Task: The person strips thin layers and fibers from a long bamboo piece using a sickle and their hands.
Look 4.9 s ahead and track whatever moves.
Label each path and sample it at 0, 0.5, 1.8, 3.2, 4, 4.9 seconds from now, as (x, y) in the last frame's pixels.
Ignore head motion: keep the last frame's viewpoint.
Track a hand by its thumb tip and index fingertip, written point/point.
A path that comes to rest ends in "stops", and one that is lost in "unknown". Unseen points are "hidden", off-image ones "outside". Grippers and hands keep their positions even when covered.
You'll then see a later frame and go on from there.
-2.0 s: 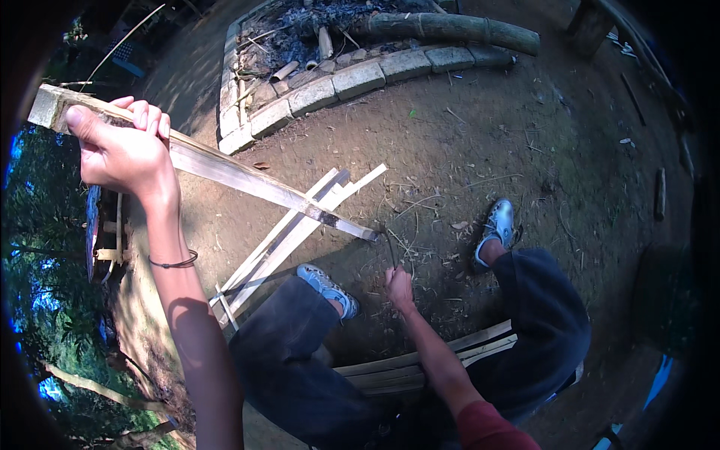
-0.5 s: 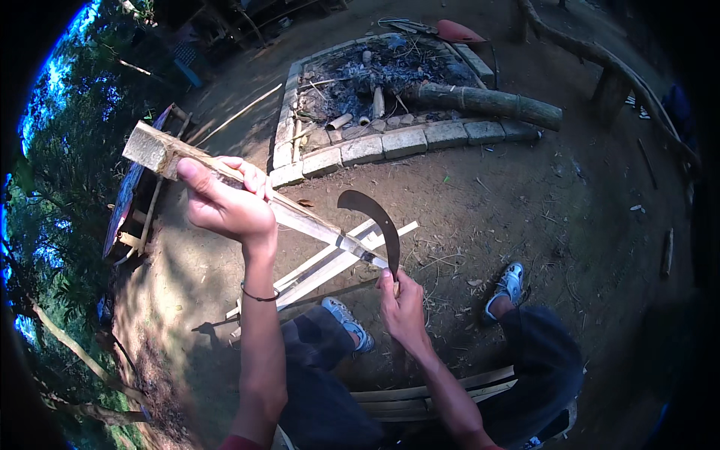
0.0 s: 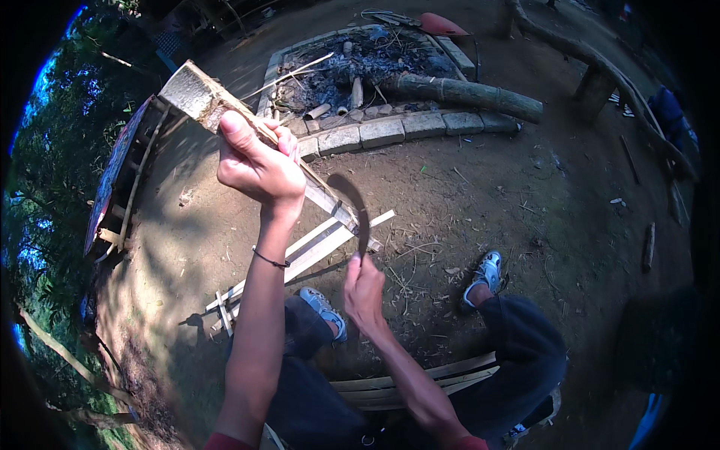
long split bamboo slat: (299, 180) (278, 187) (294, 184) (314, 181) (318, 180) (334, 180)
curved sickle with wooden handle: (363, 228) (373, 215) (374, 222) (395, 208) (403, 209) (378, 265)
left hand: (213, 129)/(260, 135) (195, 141)/(244, 144) (206, 123)/(257, 131) (241, 101)/(288, 118) (244, 98)/(297, 116) (271, 103)/(326, 129)
right hand: (368, 254)/(363, 258) (359, 245)/(353, 263) (358, 253)/(347, 263) (371, 244)/(369, 247) (371, 249)/(368, 255) (374, 279)/(376, 284)

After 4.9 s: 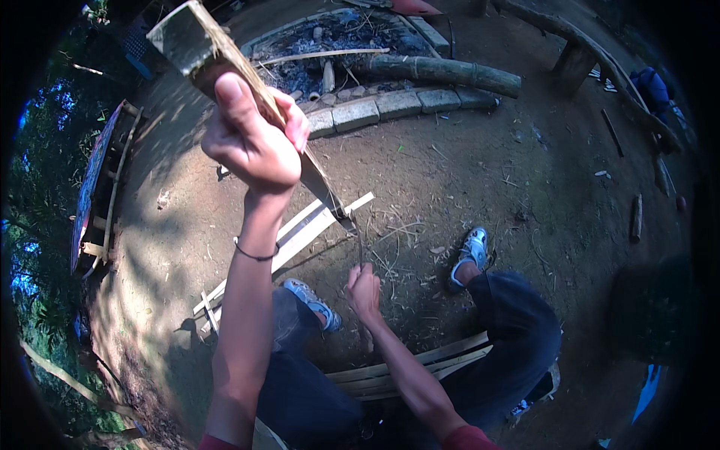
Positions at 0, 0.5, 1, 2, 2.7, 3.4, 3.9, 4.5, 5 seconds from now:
long split bamboo slat: (302, 161) (297, 150) (271, 137) (267, 132) (270, 137) (267, 141) (273, 135) (282, 130) (271, 124)
curved sickle with wooden handle: (361, 250) (422, 207) (404, 195) (347, 218) (347, 218) (349, 231) (381, 234) (381, 256) (382, 255)
left hand: (226, 82)/(291, 106) (216, 69)/(274, 92) (173, 68)/(228, 83) (178, 52)/(219, 66) (180, 47)/(223, 55) (172, 53)/(216, 53) (184, 45)/(225, 46) (199, 35)/(239, 47) (192, 44)/(235, 66)
right hand: (358, 264)/(360, 269) (372, 239)/(364, 241) (377, 222)/(369, 227) (345, 234)/(346, 239) (344, 238)/(344, 244) (345, 248)/(346, 254) (370, 250)/(369, 255) (375, 270)/(378, 270) (374, 267)/(376, 268)

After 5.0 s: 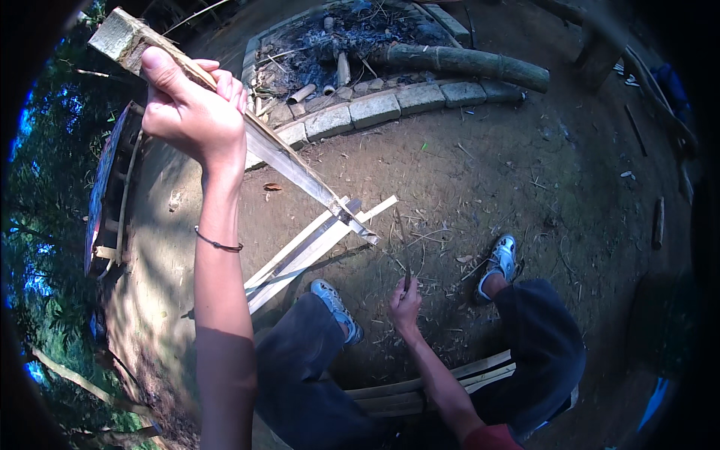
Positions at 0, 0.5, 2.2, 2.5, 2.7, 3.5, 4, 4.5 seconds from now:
long split bamboo slat: (268, 146) (292, 121) hidden (280, 144) (279, 149) (210, 271) (261, 298) (267, 327)
curved sickle with wooden handle: (407, 268) (384, 279) (393, 252) (398, 248) (414, 248) (486, 270) (443, 219) (399, 253)
left hand: (143, 54)/(213, 69) (199, 3)/(239, 25) unknown
right hand: (399, 282)/(401, 282) (376, 278)/(379, 276) (391, 269)/(397, 268) (396, 267)/(399, 267) (401, 265)/(404, 265) (434, 247)/(433, 248) (398, 202)/(392, 216) (379, 243)/(383, 249)

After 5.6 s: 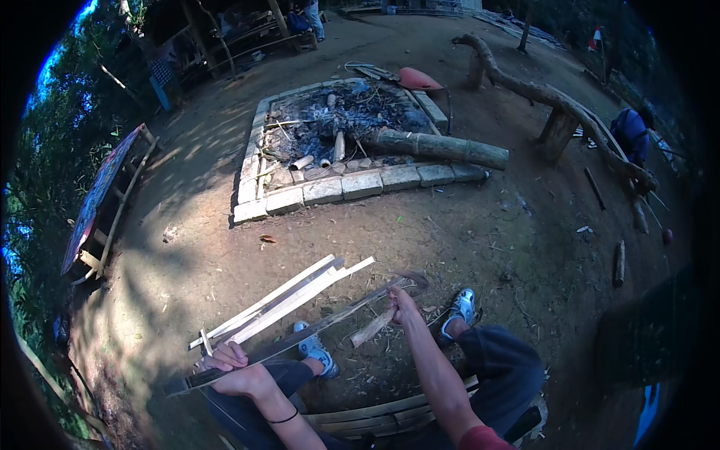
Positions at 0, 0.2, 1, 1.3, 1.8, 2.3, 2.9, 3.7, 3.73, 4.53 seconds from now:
long split bamboo slat: (295, 339) (284, 343) (405, 186) (367, 210) (346, 220) (364, 232) (364, 240) (364, 249) (363, 251) (363, 261)
curved sickle with wooden handle: (412, 290) (397, 285) (434, 190) (395, 220) (425, 232) (521, 158) (415, 170) (394, 189) (397, 190) (385, 248)
left hand: (196, 361)/(220, 372) (188, 364)/(210, 381) (284, 298)/(302, 293) (284, 150)/(285, 119) (319, 116)/(331, 107) (336, 135)/(359, 123) (345, 144)/(362, 130) (336, 155)/(367, 138) (338, 157)/(369, 140) (343, 141)/(363, 131)
right hand: (383, 288)/(386, 292) (373, 280)/(378, 285) (402, 219)/(405, 222) (375, 248)/(380, 250) (404, 270)/(403, 245) (475, 220)/(437, 239) (394, 223)/(381, 246) (384, 230)/(380, 233) (384, 231)/(381, 234) (384, 272)/(388, 277)

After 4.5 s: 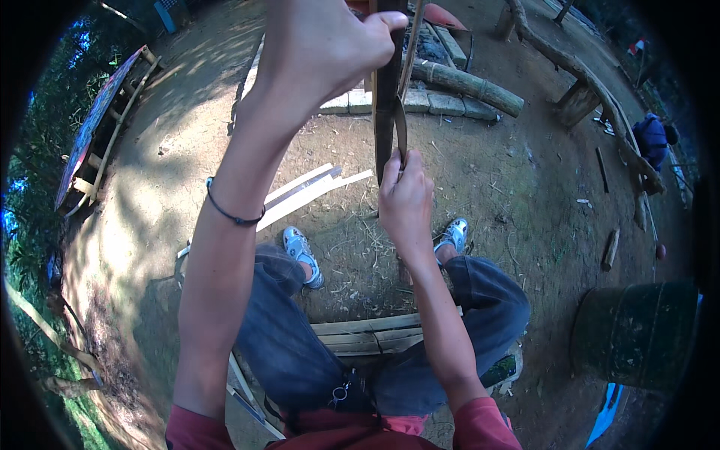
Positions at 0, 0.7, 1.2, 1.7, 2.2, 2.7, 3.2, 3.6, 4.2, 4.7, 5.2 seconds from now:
long split bamboo slat: (385, 107) (381, 103) (372, 99) (382, 101) (368, 91) (359, 90) (361, 91) (360, 85) (382, 94) (378, 90) (369, 87)
curved sickle with wooden handle: (402, 133) (406, 133) (399, 144) (411, 142) (394, 140) (384, 153) (392, 132) (389, 148) (392, 177) (400, 161) (385, 179)
right hand: (397, 156)/(400, 165) (399, 160)/(397, 168) (388, 169)/(386, 179) (397, 172)/(401, 179) (386, 167)/(387, 174) (381, 176)/(387, 178) (385, 164)/(390, 167) (381, 178)/(381, 186) (391, 193)/(395, 197) (395, 188)/(396, 192) (385, 204)/(389, 207)

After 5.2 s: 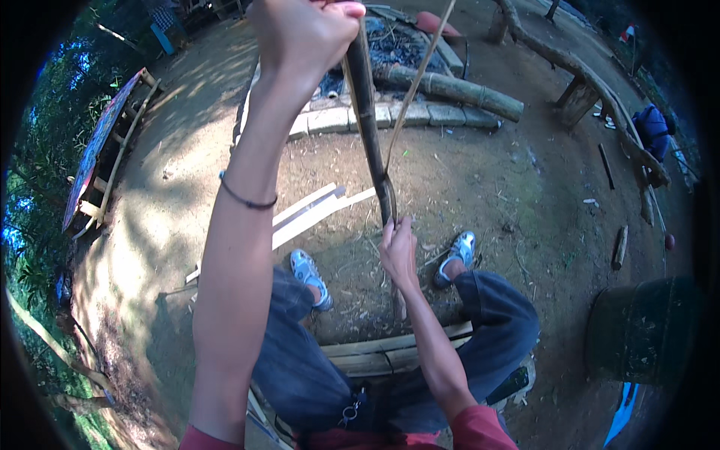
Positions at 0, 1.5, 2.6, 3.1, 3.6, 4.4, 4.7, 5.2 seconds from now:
long split bamboo slat: (367, 118) (385, 119) (387, 113) (384, 110) (389, 105) (407, 111) (416, 111) (404, 117)
curved sickle with wooden handle: (393, 202) (396, 211) (425, 196) (418, 235) (415, 236) (403, 216) (410, 210) (403, 217)
left hand: (347, 7)/(363, 5) (352, 4)/outside (351, 1)/outside outside outside outside outside (387, 2)/outside
right hand: (393, 228)/(398, 231) (396, 229)/(401, 228) (418, 220)/(419, 224) (406, 265)/(409, 265) (405, 268)/(409, 264) (400, 234)/(404, 234) (408, 230)/(406, 234) (400, 245)/(403, 246)

